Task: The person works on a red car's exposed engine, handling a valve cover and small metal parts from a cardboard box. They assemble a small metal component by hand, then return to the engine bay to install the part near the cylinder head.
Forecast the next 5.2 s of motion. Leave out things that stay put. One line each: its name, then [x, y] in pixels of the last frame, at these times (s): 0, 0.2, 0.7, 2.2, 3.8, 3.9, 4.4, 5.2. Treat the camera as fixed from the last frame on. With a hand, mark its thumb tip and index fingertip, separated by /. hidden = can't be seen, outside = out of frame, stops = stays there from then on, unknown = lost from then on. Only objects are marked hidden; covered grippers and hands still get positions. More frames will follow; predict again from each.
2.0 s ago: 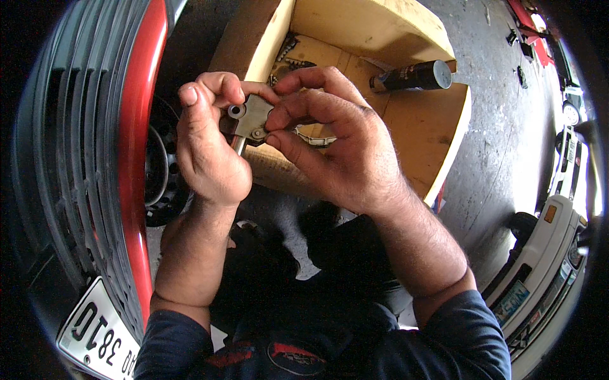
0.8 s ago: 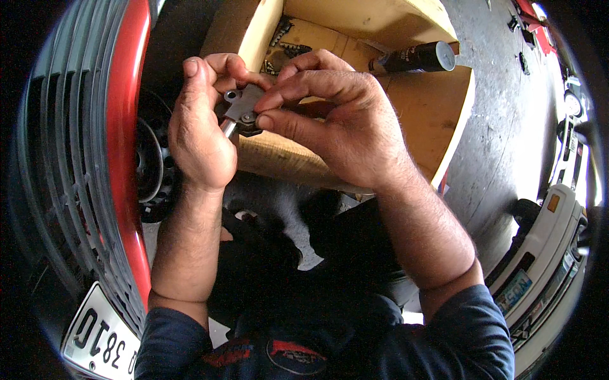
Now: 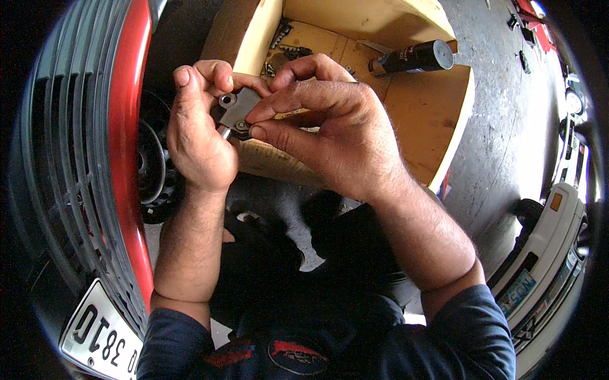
metal timing chain tensioner: [239, 112] [238, 110] [240, 108] [240, 105] [244, 107] [243, 107] [251, 94] [246, 103]
left hand: [173, 71]/[230, 82] [171, 71]/[226, 82] [175, 68]/[227, 81] [181, 61]/[225, 78] [169, 71]/[232, 75] [168, 72]/[233, 74] [168, 65]/[256, 55] [123, 92]/[252, 52]
right hand: [264, 135]/[264, 117] [266, 130]/[262, 112] [268, 128]/[263, 109] [267, 125]/[266, 108] [270, 125]/[266, 100] [271, 124]/[266, 100] [286, 101]/[273, 69] [270, 140]/[267, 67]

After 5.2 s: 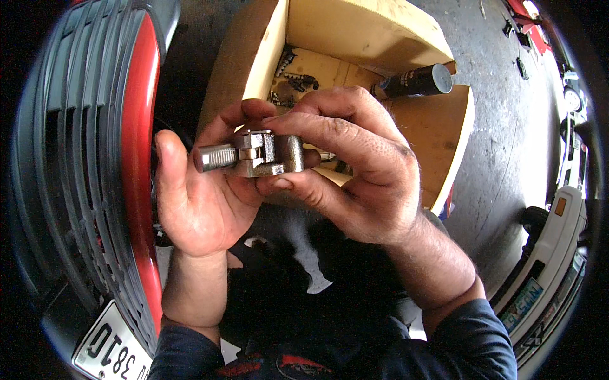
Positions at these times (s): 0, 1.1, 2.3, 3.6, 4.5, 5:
metal timing chain tensioner: [257, 154] [264, 136] [268, 168] [266, 160] [263, 153] [265, 154]
left hand: [139, 136]/[260, 102] [179, 119]/[276, 120] [313, 237]/[246, 119] [297, 235]/[245, 112] [294, 223]/[246, 115] [294, 220]/[249, 116]
right hand: [279, 186]/[275, 121] [299, 149]/[281, 114] [311, 164]/[300, 155] [304, 170]/[304, 151] [299, 167]/[299, 150] [298, 164]/[297, 146]

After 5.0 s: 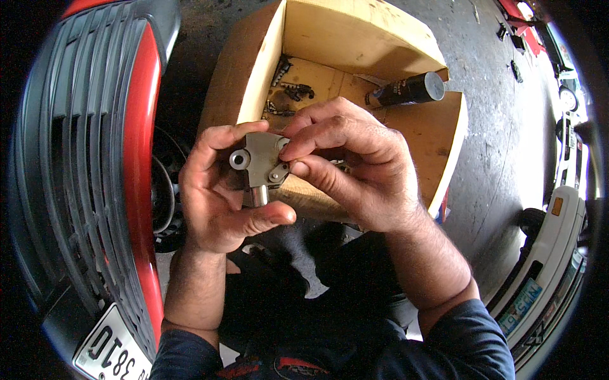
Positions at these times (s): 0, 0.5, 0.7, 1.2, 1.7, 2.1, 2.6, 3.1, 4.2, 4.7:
metal timing chain tensioner: [261, 163] [259, 165] [262, 161] [257, 164] [260, 160] [266, 162] [261, 161] [264, 168] [258, 136] [276, 185]
left hand: [288, 226]/[246, 128] [285, 236]/[253, 131] [288, 226]/[250, 127] [286, 231]/[245, 129] [287, 222]/[252, 122] [286, 219]/[264, 128] [282, 205]/[259, 124] [283, 222]/[261, 135] [230, 146]/[254, 113] [239, 141]/[280, 131]
right hand: [292, 173]/[291, 156] [290, 180]/[288, 164] [290, 180]/[289, 161] [292, 175]/[290, 158] [290, 179]/[289, 160] [292, 174]/[291, 157] [289, 179]/[283, 160] [290, 185]/[281, 162] [267, 190]/[270, 111] [257, 205]/[267, 130]

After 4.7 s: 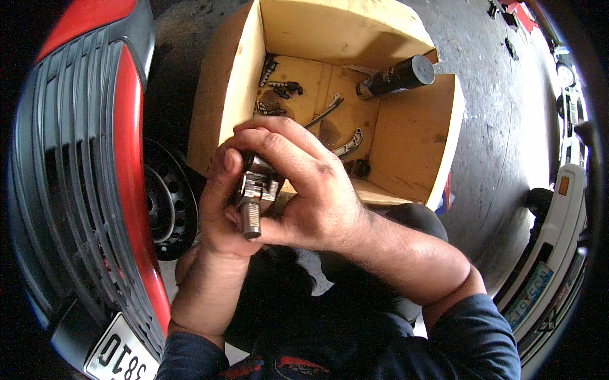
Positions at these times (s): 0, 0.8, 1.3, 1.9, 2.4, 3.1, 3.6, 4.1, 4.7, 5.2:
metal timing chain tensioner: [256, 190] [265, 206] [265, 234] [244, 173] [266, 163] hidden hidden hidden hidden hidden
left hand: [217, 151]/[259, 135] [265, 266]/[232, 142] [273, 286]/[237, 175] [261, 235]/[192, 117] [265, 192]/[248, 145] unknown
right hand: [238, 212]/[238, 138] [251, 225]/[235, 144] [260, 246]/[218, 154] [263, 248]/[249, 106] [293, 166]/[239, 129] unknown

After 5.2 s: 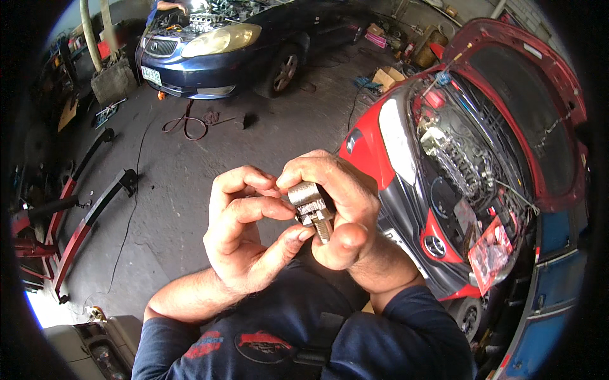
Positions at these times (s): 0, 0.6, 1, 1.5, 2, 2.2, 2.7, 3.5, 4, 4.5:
metal timing chain tensioner: [310, 207] [287, 58] [276, 37] [264, 35] [262, 31] [262, 33] [251, 71] [241, 111] [237, 116] [235, 120]
left hand: [310, 238]/[286, 211] [289, 82]/[272, 71] [274, 55]/[259, 48] [261, 52]/[254, 47] [260, 50]/[253, 43] [259, 46]/[251, 37] [241, 63]/[248, 61] [233, 114]/[234, 110] [230, 120]/[229, 115] [226, 123]/[226, 118]
right hand: [347, 246]/[289, 176] [315, 28]/[268, 57] [297, 7]/[260, 41] [269, 19]/[255, 28] [276, 9]/[252, 28] [283, 9]/[245, 38] [273, 54]/[238, 68] [242, 96]/[232, 117] [234, 100]/[229, 124] [231, 107]/[227, 124]

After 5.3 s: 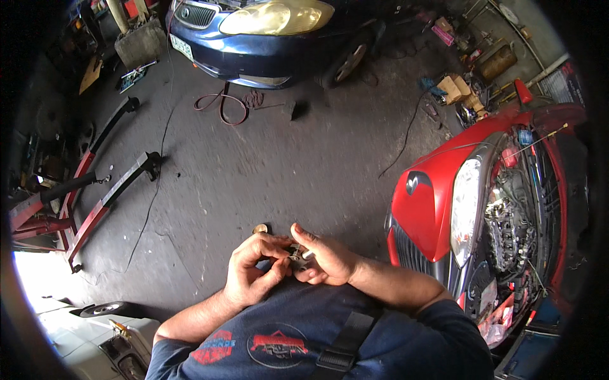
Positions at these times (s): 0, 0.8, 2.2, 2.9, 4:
metal timing chain tensioner: [300, 257] [313, 224] [309, 233] [305, 217] [299, 209]
left hand: [284, 262]/[283, 255] [305, 226]/[299, 213] [297, 235]/[294, 229] [313, 234]/[304, 194] [301, 219]/[305, 200]
right hand: [298, 220]/[283, 251] [326, 209]/[296, 215] [316, 212]/[289, 223] [318, 207]/[295, 207] [312, 212]/[293, 203]

